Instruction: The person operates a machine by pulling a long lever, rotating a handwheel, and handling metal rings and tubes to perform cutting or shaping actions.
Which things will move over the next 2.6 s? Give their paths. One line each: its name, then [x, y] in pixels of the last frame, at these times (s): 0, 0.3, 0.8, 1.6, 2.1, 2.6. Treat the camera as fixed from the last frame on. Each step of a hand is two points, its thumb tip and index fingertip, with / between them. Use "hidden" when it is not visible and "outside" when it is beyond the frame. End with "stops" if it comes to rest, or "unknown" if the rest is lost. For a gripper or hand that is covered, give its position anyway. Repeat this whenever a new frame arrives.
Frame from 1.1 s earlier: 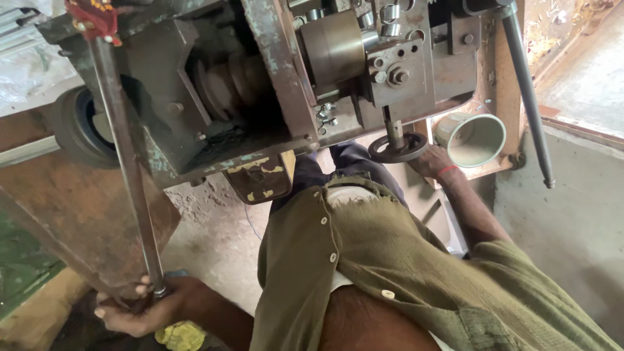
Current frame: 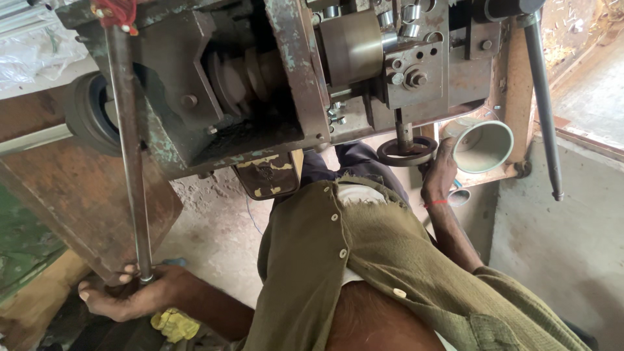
left hand: [121, 265]/[84, 295] [126, 268]/[87, 295] [123, 281]/[86, 293] [121, 279]/[88, 297] [119, 280]/[82, 297] [89, 305]/[104, 279]
right hand: [455, 140]/[423, 144] [452, 136]/[423, 156] [432, 161]/[424, 165] [424, 160]/[417, 152] [446, 146]/[421, 144] [453, 141]/[422, 154]

